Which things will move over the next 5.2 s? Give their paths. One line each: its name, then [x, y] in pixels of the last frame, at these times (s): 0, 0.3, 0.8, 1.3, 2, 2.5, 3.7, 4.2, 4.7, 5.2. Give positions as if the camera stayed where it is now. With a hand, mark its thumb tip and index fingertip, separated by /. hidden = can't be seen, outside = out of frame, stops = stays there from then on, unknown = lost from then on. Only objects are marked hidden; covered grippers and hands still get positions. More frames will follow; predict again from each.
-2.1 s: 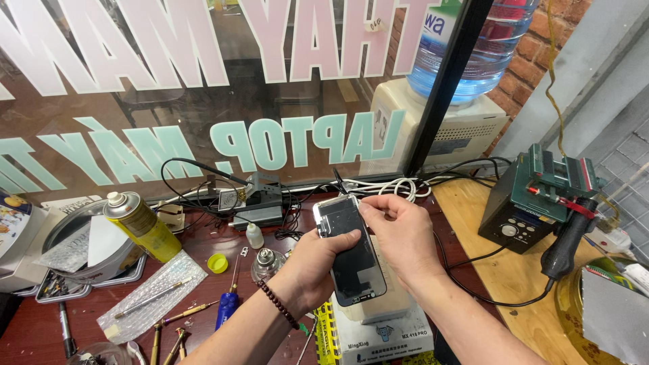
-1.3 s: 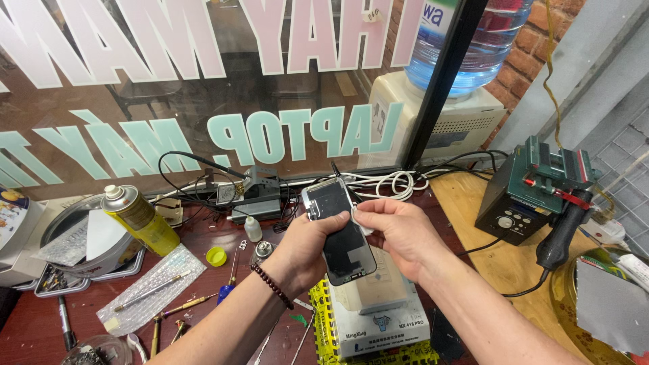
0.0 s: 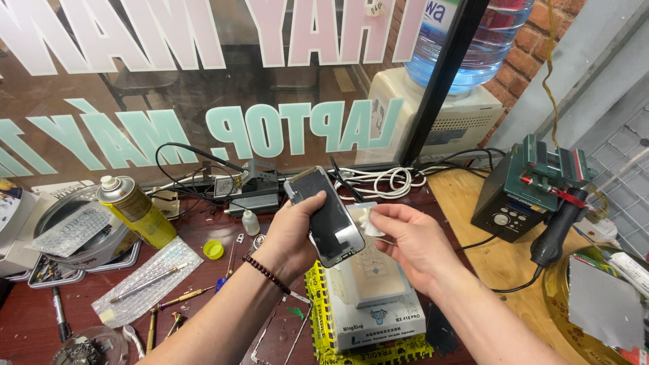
black phone display panel: [324, 216] [353, 243] [349, 249] [345, 252] [348, 247] [328, 231] [347, 245] [347, 234] [320, 209] [321, 191]
crumpled white wipe: [369, 222] [368, 200] [388, 190] [373, 208] [370, 204] [356, 245] [365, 218] [366, 216] [355, 229] [391, 217]
left hand: [321, 194]/[326, 191] [356, 220]/[356, 217] [358, 228]/[361, 223] [356, 231]/[359, 226] [355, 225]/[357, 221] [331, 207]/[336, 205] [349, 221]/[352, 217] [349, 211]/[352, 207] [320, 185]/[327, 186] [314, 174]/[319, 170]
right hand: [375, 216]/[372, 214] [370, 192]/[367, 189] [387, 180]/[383, 182] [371, 199]/[369, 199] [372, 197]/[369, 194] [354, 234]/[352, 233] [363, 213]/[362, 211] [364, 213]/[363, 212] [352, 227]/[351, 225] [399, 208]/[394, 208]

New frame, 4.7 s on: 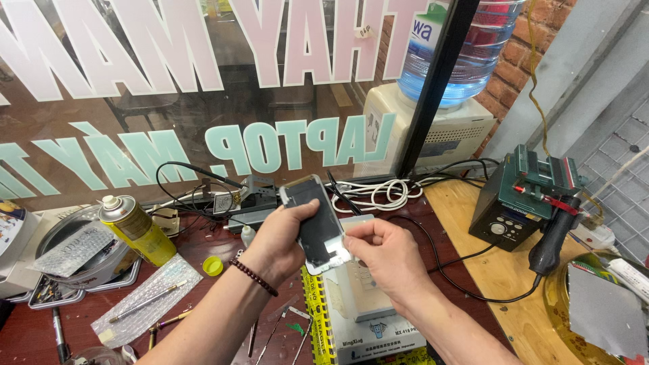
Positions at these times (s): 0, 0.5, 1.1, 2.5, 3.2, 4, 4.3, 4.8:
black phone display panel: [315, 224] [316, 207] [321, 216] [349, 263] [328, 231] [324, 233] stops
crumpled white wipe: [350, 243] [386, 231] [368, 234] [366, 222] [369, 226] [357, 241] [353, 252] [368, 246]
left hand: [314, 201]/[321, 201] [308, 190]/[314, 186] [318, 206]/[315, 196] [333, 266]/[335, 257] [328, 222]/[338, 219] [330, 223]/[339, 224] stops
right hand: [347, 241]/[346, 239] [393, 221]/[389, 221] [368, 225]/[365, 223] [367, 219]/[364, 215] [371, 209]/[368, 210] [349, 239]/[349, 230] [348, 245]/[348, 234] [367, 239]/[364, 231]

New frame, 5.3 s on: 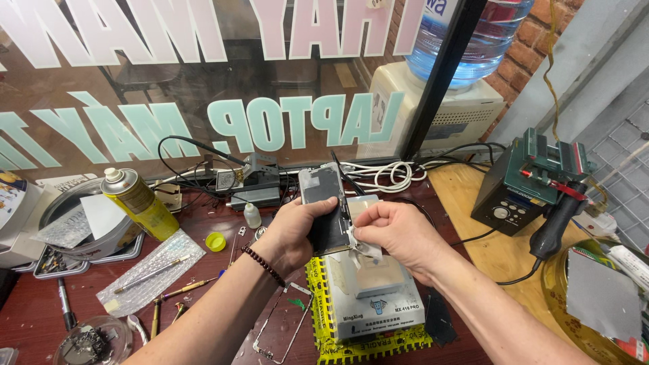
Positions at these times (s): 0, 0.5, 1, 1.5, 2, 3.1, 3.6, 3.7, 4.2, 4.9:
black phone display panel: [326, 209] [321, 205] [321, 198] [315, 195] [318, 199] [322, 199] [317, 195] [314, 194] [310, 191] [306, 192]
crumpled white wipe: [365, 244] [375, 235] [377, 249] [379, 251] [380, 253] [379, 249] [369, 238] [368, 242] [373, 232] [365, 236]
left hand: [332, 199]/[333, 197] [327, 194]/[332, 193] [338, 195]/[338, 193] [336, 195]/[337, 193] [338, 197]/[339, 197] [337, 196]/[340, 195] [331, 191]/[330, 188] [329, 190]/[328, 186] [321, 180]/[326, 178] [315, 181]/[322, 182]
right hand: [358, 232]/[357, 227] [372, 223]/[363, 220] [360, 226]/[358, 228] [359, 227]/[356, 230] [361, 229]/[357, 233] [363, 224]/[358, 227] [356, 217]/[355, 216] [355, 219]/[354, 217] [366, 212]/[363, 211] [363, 220]/[359, 214]

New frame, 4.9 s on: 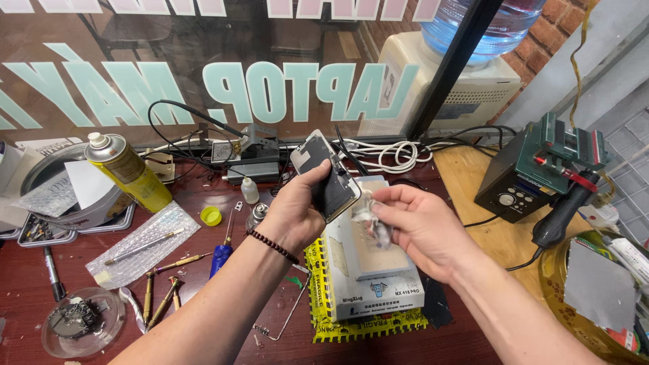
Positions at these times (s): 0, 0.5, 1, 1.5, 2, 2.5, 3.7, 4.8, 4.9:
black phone display panel: [326, 176] [334, 191] [337, 195] [339, 183] [369, 220] [373, 230] stops
crumpled white wipe: [373, 221] [385, 204] [411, 211] [404, 218] [423, 213] [327, 210] [244, 270] stops
left hand: [326, 162]/[332, 162] [331, 175]/[343, 177] [333, 180]/[343, 181] [334, 169]/[345, 168] [369, 225]/[366, 214] [328, 219]/[325, 225] [221, 235]/[208, 237] [162, 221]/[164, 217] [182, 212]/[183, 208]
right hand: [378, 207]/[372, 199] [403, 194]/[392, 189] [420, 191]/[398, 198] [406, 200]/[398, 197] [425, 206]/[422, 201] [333, 223]/[326, 198] [363, 229]/[355, 219] [308, 213]/[305, 208] [299, 215]/[298, 209]

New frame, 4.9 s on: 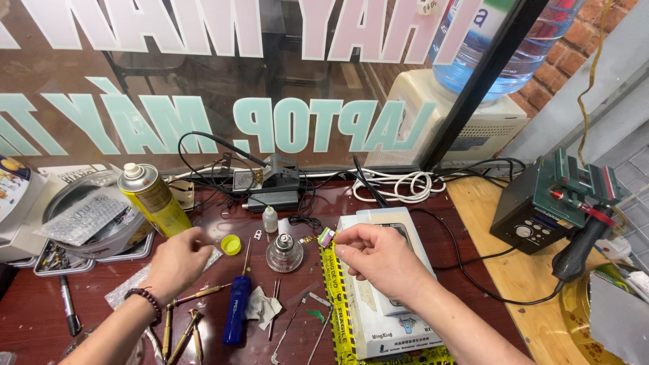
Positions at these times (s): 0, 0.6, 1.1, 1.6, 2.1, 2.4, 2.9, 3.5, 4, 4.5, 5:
silver craft knife: hidden [430, 267] [541, 286] [524, 283] [508, 281] [509, 291] [475, 295] [472, 294] [471, 294] [469, 292] [466, 292]
left hand: [209, 245]/[209, 240] [404, 274]/[392, 267] [486, 290]/[476, 294] [453, 280]/[449, 284] [438, 226]/[443, 234] [417, 227]/[407, 230] [419, 265]/[406, 234] stops
right hand: [338, 251]/[334, 245] [410, 260]/[400, 254] [491, 281]/[478, 272] [490, 258]/[475, 250] [456, 253]/[440, 233] [455, 256]/[442, 242] [433, 260]/[424, 242] stops

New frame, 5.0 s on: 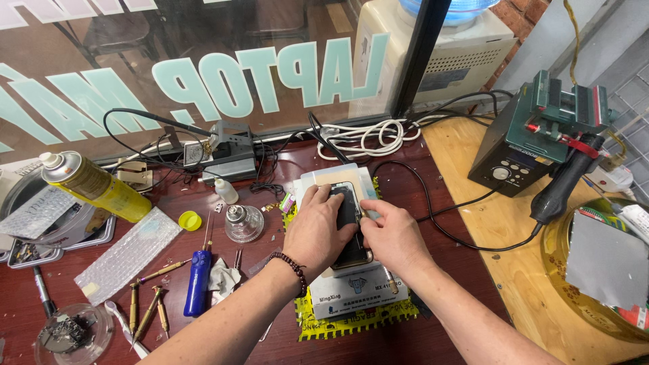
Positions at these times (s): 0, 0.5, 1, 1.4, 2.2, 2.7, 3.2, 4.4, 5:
silver craft knife: [381, 260] [381, 257] [381, 254] [380, 247] [397, 262] [394, 264] hidden [388, 261] [385, 258]
left hand: [351, 230]/[338, 196] [352, 230]/[339, 196] [351, 231]/[338, 197] [350, 230]/[339, 198] [354, 199]/[354, 196] [309, 177]/[296, 193] [352, 231]/[343, 205] stops
right hand: [364, 222]/[361, 203] [363, 219]/[360, 202] [363, 217]/[360, 199] [361, 212]/[359, 195] [382, 211]/[381, 196] [368, 211]/[366, 198] [365, 217]/[361, 203] [362, 214]/[357, 201] [361, 211]/[357, 199]

